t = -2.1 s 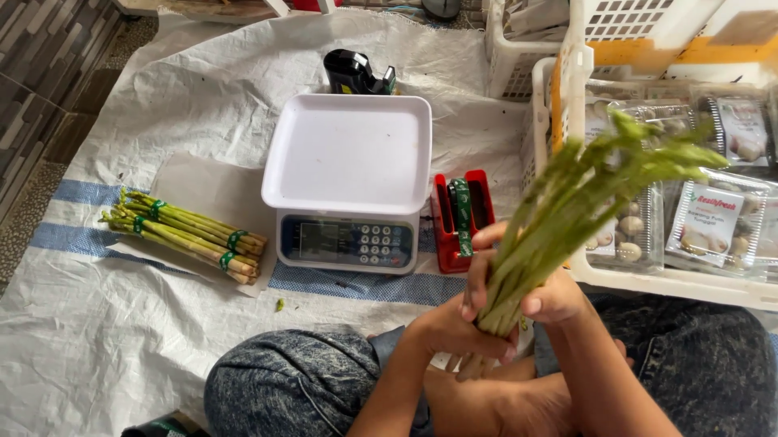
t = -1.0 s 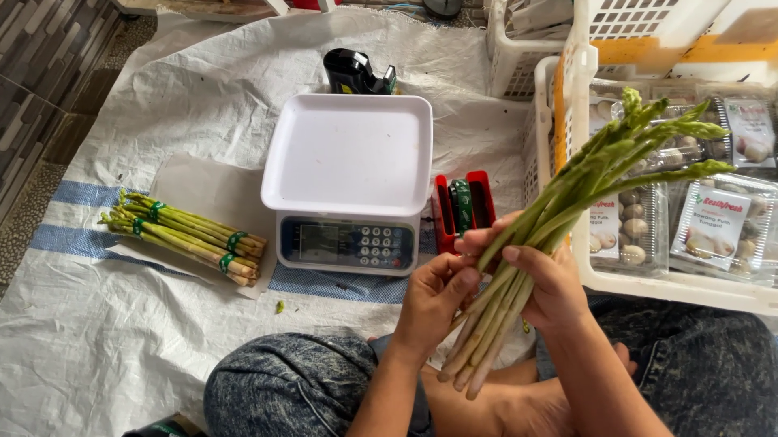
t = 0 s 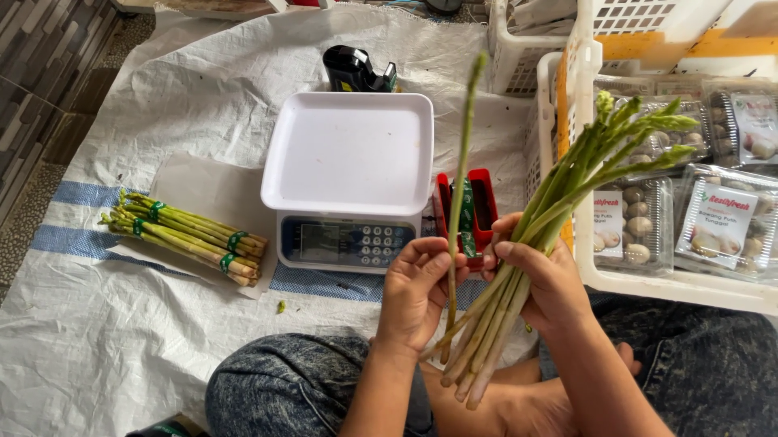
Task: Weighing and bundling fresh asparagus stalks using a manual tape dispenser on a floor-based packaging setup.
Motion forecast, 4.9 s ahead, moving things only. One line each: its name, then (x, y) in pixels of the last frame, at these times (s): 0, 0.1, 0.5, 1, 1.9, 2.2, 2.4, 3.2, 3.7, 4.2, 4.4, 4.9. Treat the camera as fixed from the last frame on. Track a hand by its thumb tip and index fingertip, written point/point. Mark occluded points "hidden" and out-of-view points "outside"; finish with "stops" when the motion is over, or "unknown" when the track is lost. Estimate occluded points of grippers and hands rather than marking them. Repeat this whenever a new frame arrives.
bunch of green asparagus: (537, 237) (533, 237) (533, 239) (531, 243) (534, 240) (549, 232) (555, 235) (510, 271) (490, 272) (521, 213) (520, 192) (544, 208)
left hand: (445, 257)/(442, 244) (459, 263)/(457, 252) (500, 306)/(487, 274) (471, 279)/(465, 258) (464, 271)/(465, 257) (497, 298)/(491, 285) (507, 308)/(490, 263) (491, 299)/(486, 268) (489, 299)/(480, 273) (513, 326)/(504, 294) (518, 334)/(517, 306) (516, 384)/(533, 352)
right hand: (501, 249)/(497, 224) (498, 250)/(496, 227) (499, 236)/(500, 224) (501, 239)/(496, 226) (496, 251)/(497, 232) (520, 248)/(511, 226) (506, 253)/(513, 229) (457, 283)/(464, 267) (439, 280)/(456, 270) (472, 230)/(483, 224) (478, 220)/(485, 203) (510, 254)/(500, 225)

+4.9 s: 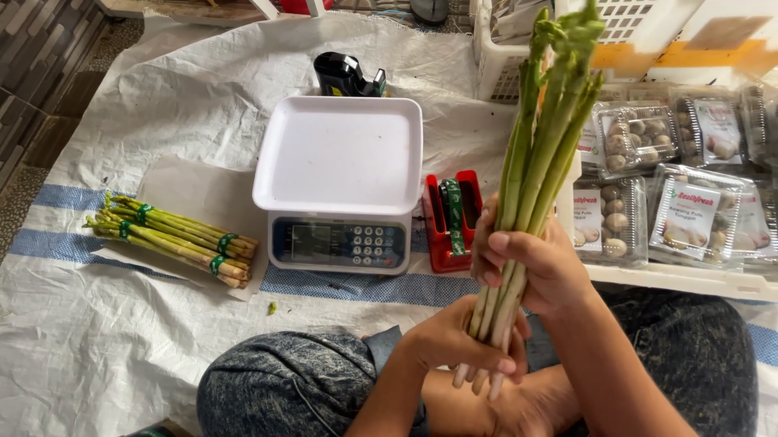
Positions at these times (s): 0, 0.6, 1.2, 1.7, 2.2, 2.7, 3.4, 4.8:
bunch of green asparagus: (528, 204) (669, 335) (635, 406) outside outside outside outside (515, 291)
left hand: (504, 371)/(519, 341) (526, 428)/(544, 394) (491, 384)/(501, 363) (516, 382)/(512, 377) (467, 331)/(506, 305) (436, 292)/(501, 307) (464, 292)/(509, 272) (456, 280)/(469, 263)
right hand: (497, 245)/(488, 219) (625, 370)/(621, 334) unknown

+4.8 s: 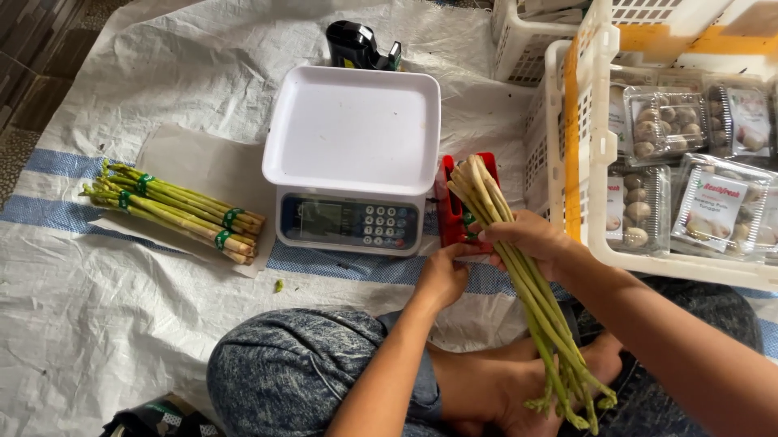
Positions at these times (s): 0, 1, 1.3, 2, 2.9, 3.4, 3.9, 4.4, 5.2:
bunch of green asparagus: (526, 282) (601, 351) (601, 352) (609, 355) (570, 309) (567, 311) (571, 311) (570, 309) (580, 320)
green printed tape strip: (469, 223) (480, 253) (481, 254) (467, 269) (461, 270) (466, 282) (470, 280) (470, 272) (474, 282)
left hand: (464, 268)/(477, 251) (496, 303)/(504, 299) (498, 302)/(505, 298) (467, 308)/(469, 305) (461, 312)/(461, 310) (469, 328)/(467, 324) (467, 330)/(459, 321) (476, 301)/(450, 284) (464, 302)/(448, 282)
right hand: (478, 233)/(487, 235) (552, 326)/(513, 321) (557, 337)/(517, 323) (529, 337)/(535, 336) (512, 322)/(511, 319) (505, 320)/(507, 316) (511, 320)/(514, 317) (502, 318)/(519, 315) (503, 327)/(526, 320)

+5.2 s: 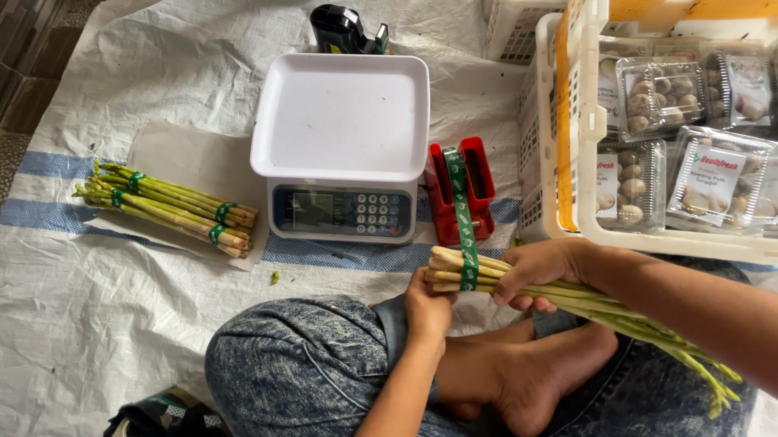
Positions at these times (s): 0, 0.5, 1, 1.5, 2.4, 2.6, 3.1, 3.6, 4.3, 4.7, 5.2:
bunch of green asparagus: (574, 299) (595, 318) (593, 321) (594, 316) (657, 395) (668, 409) (640, 379) (673, 366) (639, 375) (633, 372) (632, 372)
green printed tape strip: (469, 265) (482, 290) (480, 290) (483, 287) (504, 340) (513, 361) (579, 345) (589, 295) (564, 306) (556, 303) (556, 304)
left hand: (459, 285)/(443, 265) (472, 238)/(471, 246) (471, 230)/(473, 235) (467, 232)/(473, 240) (508, 290)/(514, 261) (513, 312)/(526, 281) (514, 329)/(533, 317) (541, 326)/(531, 336) (539, 331)/(528, 335) (557, 342)/(529, 335) (518, 333)/(526, 334)
right hand: (497, 307)/(520, 300) (522, 335)/(533, 329) (523, 337)/(531, 333) (526, 330)/(529, 327) (576, 362)/(585, 360) (589, 383)/(599, 387) (621, 420)/(603, 402) (619, 362)/(620, 365) (583, 372)/(579, 371) (573, 364)/(571, 363) (580, 369)/(570, 365)

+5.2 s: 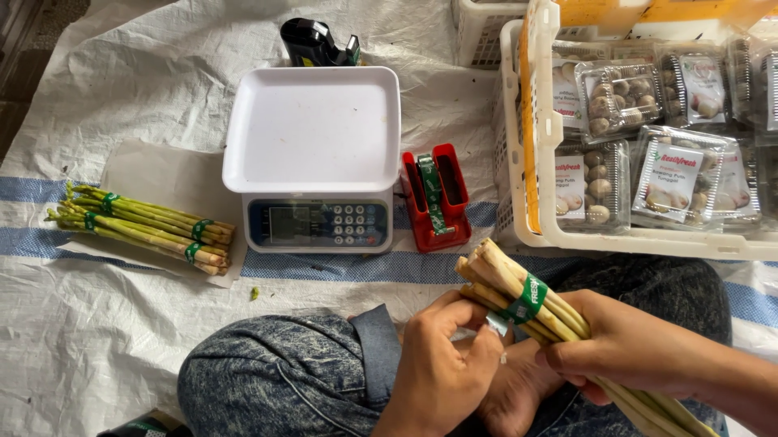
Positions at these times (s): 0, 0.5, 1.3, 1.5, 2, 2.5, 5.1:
bunch of green asparagus: (603, 364) (596, 370) (611, 355) (611, 336) (587, 244) (553, 275) (503, 367)
green printed tape strip: (528, 300) (520, 302) (515, 297) (524, 266) (668, 145) (717, 269) hidden
left hand: (487, 331)/(496, 331) (496, 321)/(486, 340) (466, 276)/(471, 290) (450, 259)/(459, 286) (570, 335)/(550, 271) (494, 292)/(483, 268) (448, 315)/(443, 326)
right hand: (556, 364)/(547, 361) (545, 366)/(542, 365) (550, 357)/(527, 345) (548, 329)/(525, 312) (569, 215)/(563, 170) (640, 303)/(613, 276) (510, 379)/(484, 370)

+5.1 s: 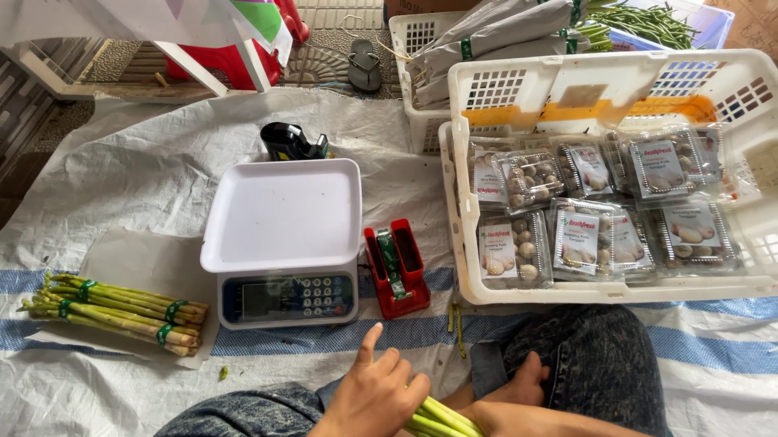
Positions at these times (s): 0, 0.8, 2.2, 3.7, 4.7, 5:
bunch of green asparagus: (468, 431) (501, 417) (465, 400) (450, 326) (489, 366) (542, 363)
green printed tape strip: hidden hidden hidden (490, 396) outside hidden
green printed tape strip: hidden hidden hidden (407, 279) (407, 299) (398, 303)
left hand: (410, 380)/(405, 391) (365, 345)/(369, 289) (409, 304)/(405, 292) (404, 318)/(421, 309) (419, 345)/(423, 347) (404, 343)/(410, 344)
right hand: outside outside/(484, 436) (441, 335)/(427, 375) (406, 289)/(414, 295) (444, 345)/(430, 339) (503, 363)/(492, 349)

